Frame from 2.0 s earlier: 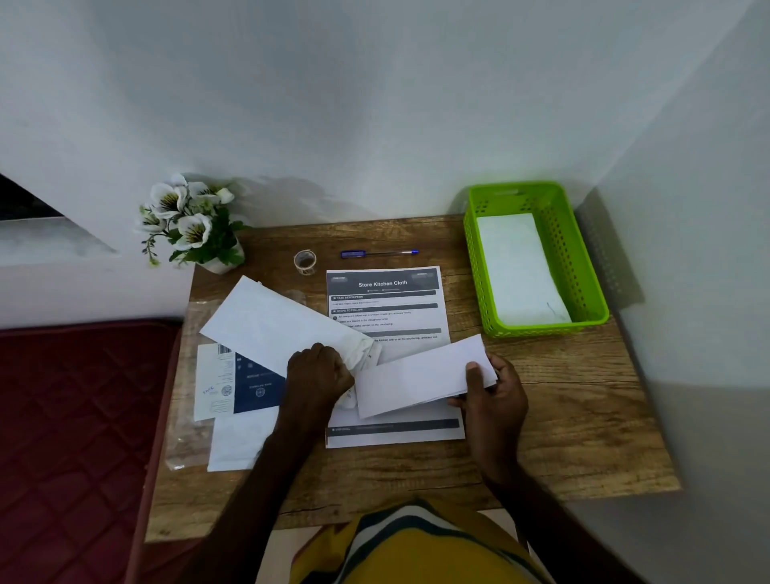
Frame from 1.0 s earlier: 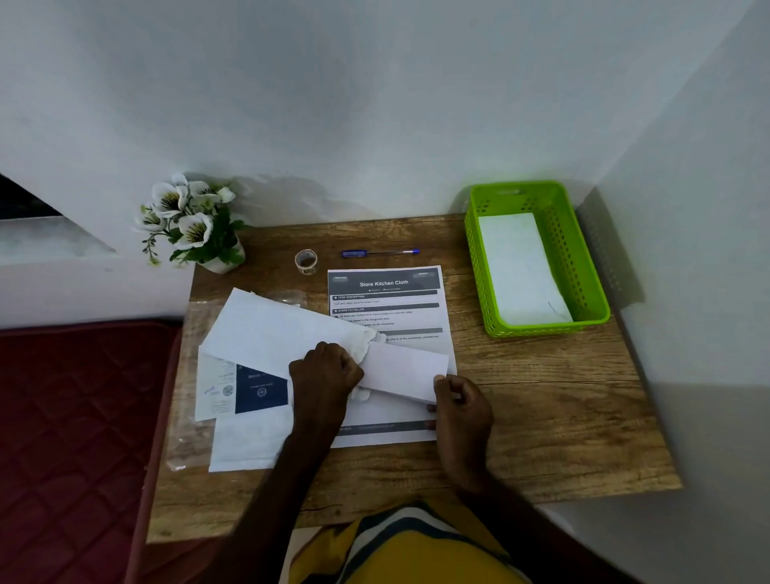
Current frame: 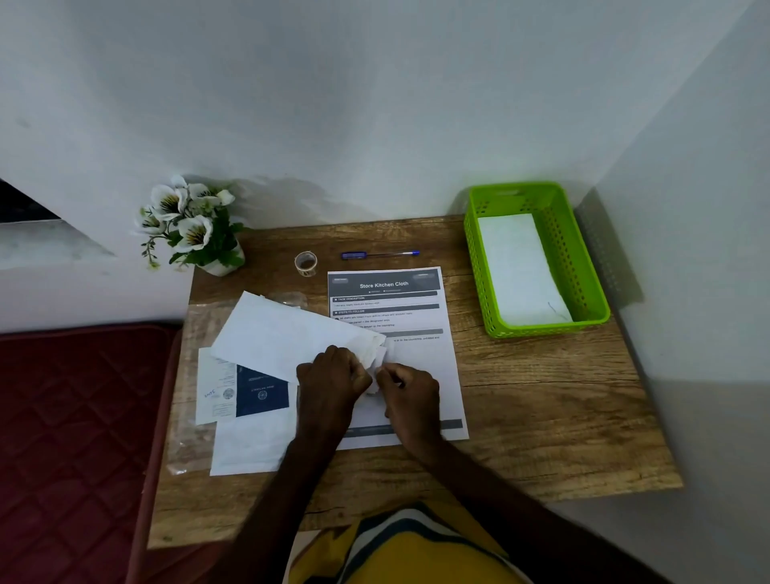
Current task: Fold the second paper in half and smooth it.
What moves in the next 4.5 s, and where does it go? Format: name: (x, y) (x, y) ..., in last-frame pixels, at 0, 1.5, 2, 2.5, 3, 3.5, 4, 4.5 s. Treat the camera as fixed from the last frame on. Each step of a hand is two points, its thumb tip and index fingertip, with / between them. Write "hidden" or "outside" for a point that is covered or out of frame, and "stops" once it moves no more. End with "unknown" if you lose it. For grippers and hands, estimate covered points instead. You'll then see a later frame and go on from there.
left hand: (360, 368)/(354, 375) (359, 396)/(361, 380) (361, 399)/(363, 383) (362, 400)/(362, 379) (358, 385)/(352, 375) (372, 338)/(359, 323) (379, 337)/(363, 322) (376, 331)/(368, 328)
right hand: (383, 367)/(378, 372) (376, 382)/(371, 352) (365, 360)/(374, 319) (369, 366)/(375, 329) (359, 369)/(378, 319) (362, 370)/(377, 321) (363, 370)/(389, 318) (364, 370)/(391, 320)

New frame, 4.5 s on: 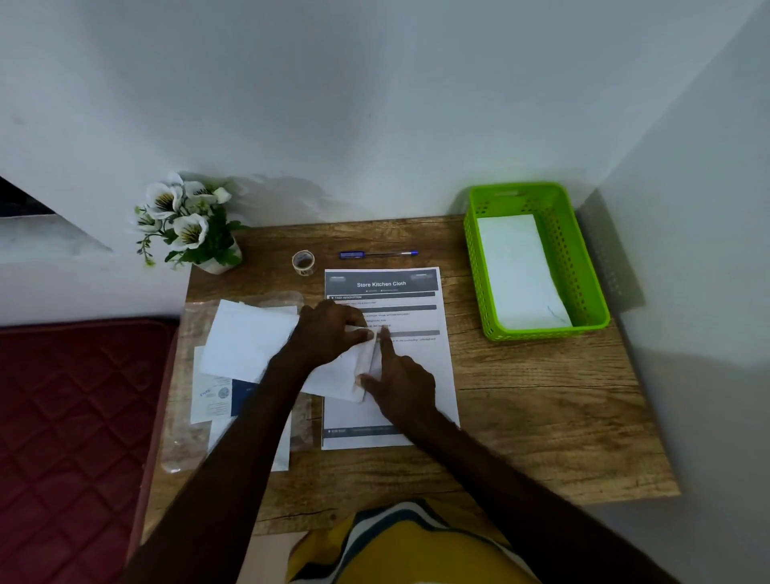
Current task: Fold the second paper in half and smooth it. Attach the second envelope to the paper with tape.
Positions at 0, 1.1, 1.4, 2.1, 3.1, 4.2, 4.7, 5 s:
long white envelope: (284, 349) (313, 333) (355, 362) (377, 382) stops
small tape roll: (303, 261) (303, 261) (303, 261) (303, 261) (330, 276) (347, 306) stops
left hand: (372, 332)/(364, 329) (353, 263)/(354, 271) (335, 276)/(336, 278) (322, 293)/(305, 285) (332, 282)/(337, 282) (343, 313)/(347, 303) (340, 316)/(343, 309) (348, 316)/(348, 310)
right hand: (359, 371)/(388, 321) (379, 318)/(378, 318) (394, 282)/(391, 285) (387, 302)/(383, 297) (385, 315)/(383, 301) (360, 303)/(363, 296) (357, 305)/(360, 302) (362, 301)/(363, 303)

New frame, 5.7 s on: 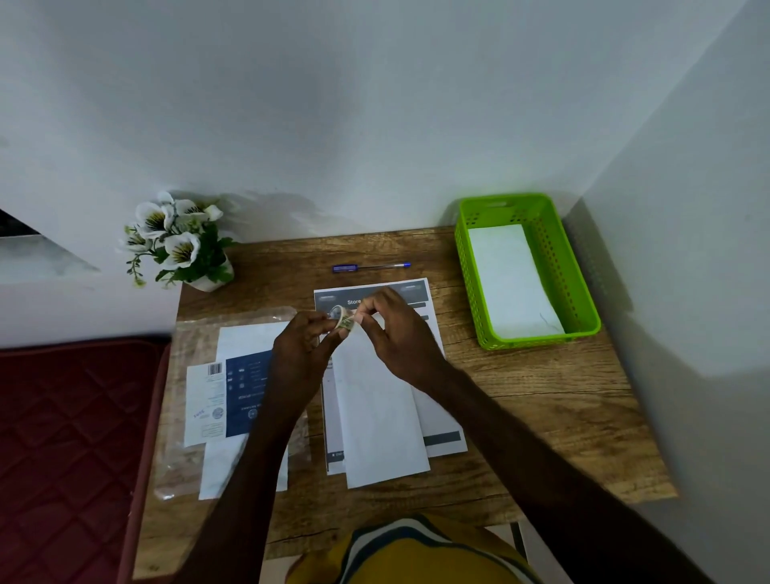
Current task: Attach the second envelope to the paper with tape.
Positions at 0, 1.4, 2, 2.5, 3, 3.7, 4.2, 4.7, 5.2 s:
small tape roll: (340, 319) (301, 287) stops
small piece of tape: (356, 318) (379, 326) (374, 324) (373, 323) (388, 332) (384, 315) stops
left hand: (342, 329)/(332, 318) (304, 286)/(295, 287) (365, 324)/(365, 324) (365, 324)/(366, 324) (360, 306)/(358, 297) (379, 312)/(377, 305) (378, 309)/(375, 310) stops
right hand: (362, 311)/(364, 314) (386, 320)/(386, 324) (377, 316)/(383, 301) (376, 323)/(377, 332) (390, 333)/(389, 340) (389, 314)/(392, 332) (387, 310)/(390, 330) (385, 309)/(393, 326) (386, 309)/(409, 329)

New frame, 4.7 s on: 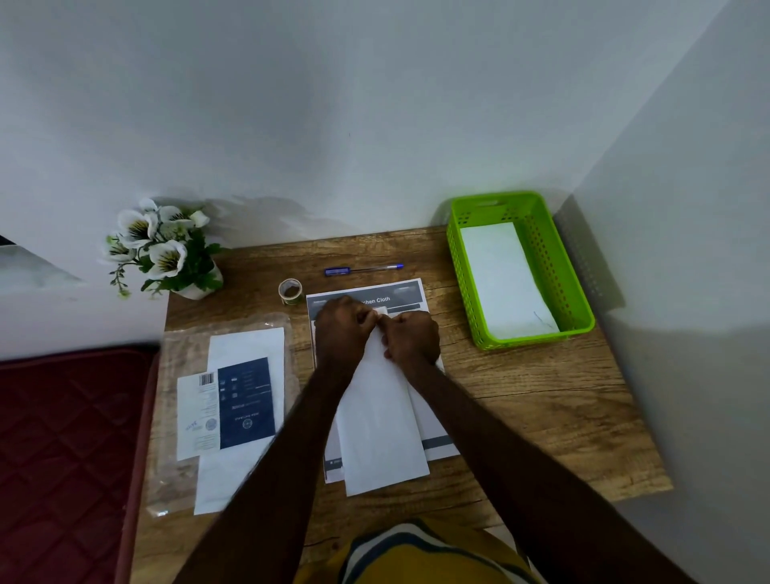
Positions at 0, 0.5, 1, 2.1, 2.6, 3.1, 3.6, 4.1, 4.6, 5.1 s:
long white envelope: (373, 400) (373, 399) (373, 399) (373, 399) (374, 400) (373, 400) (372, 399) (375, 393) (364, 397) (367, 369)
small piece of tape: (378, 315) (376, 315) (376, 316) (378, 319) (379, 320) (379, 319) (379, 319) (385, 306) (387, 310) (380, 287)
left hand: (373, 312)/(368, 317) (371, 310)/(370, 314) (369, 310)/(365, 310) (367, 312)/(365, 312) (357, 316)/(353, 313) (344, 320)/(327, 309) (343, 317)/(331, 312) (341, 310)/(340, 309) (335, 307)/(335, 311) (324, 284)/(329, 288)
right hand: (379, 311)/(387, 329) (380, 311)/(404, 330) (379, 311)/(400, 337) (387, 302)/(405, 329) (382, 328)/(397, 345) (382, 327)/(397, 343) (380, 324)/(395, 343) (382, 306)/(381, 314) (383, 313)/(376, 305) (387, 377)/(378, 368)

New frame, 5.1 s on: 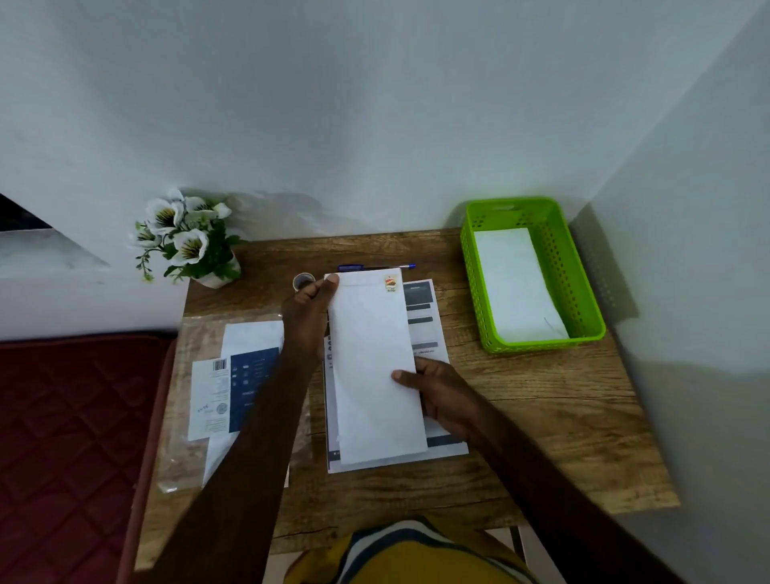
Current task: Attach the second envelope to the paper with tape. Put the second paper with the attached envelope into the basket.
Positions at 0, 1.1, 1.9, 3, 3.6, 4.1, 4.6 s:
long white envelope: (374, 364) (434, 318) (535, 292) stops
small piece of tape: (391, 284) (416, 225) hidden hidden hidden hidden hidden
left hand: (337, 279)/(342, 283) (361, 251)/(361, 249) (330, 292)/(340, 288) (368, 339)/(364, 279) (357, 342)/(358, 305) (368, 342)/(359, 310) (363, 342)/(358, 313)
right hand: (393, 373)/(385, 363) (467, 330)/(458, 326) (509, 297)/(517, 277) (400, 323)/(392, 274) (408, 322)/(404, 304) (396, 341)/(402, 311) (379, 337)/(385, 305)

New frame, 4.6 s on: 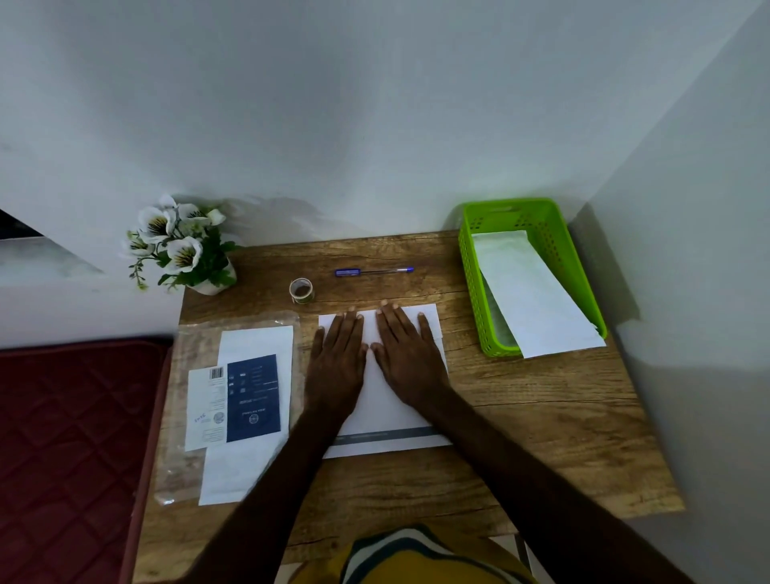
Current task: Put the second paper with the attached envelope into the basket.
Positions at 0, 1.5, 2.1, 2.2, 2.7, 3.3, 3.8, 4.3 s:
printed instruction sheet: (383, 377) (384, 381) (377, 362) stops
right hand: (377, 343)/(383, 310) (392, 345)/(386, 290) (401, 342)/(393, 318) (402, 347)/(392, 319) (387, 355)/(391, 324) (379, 349)/(383, 316) (398, 346)/(420, 306) (392, 348)/(386, 306)

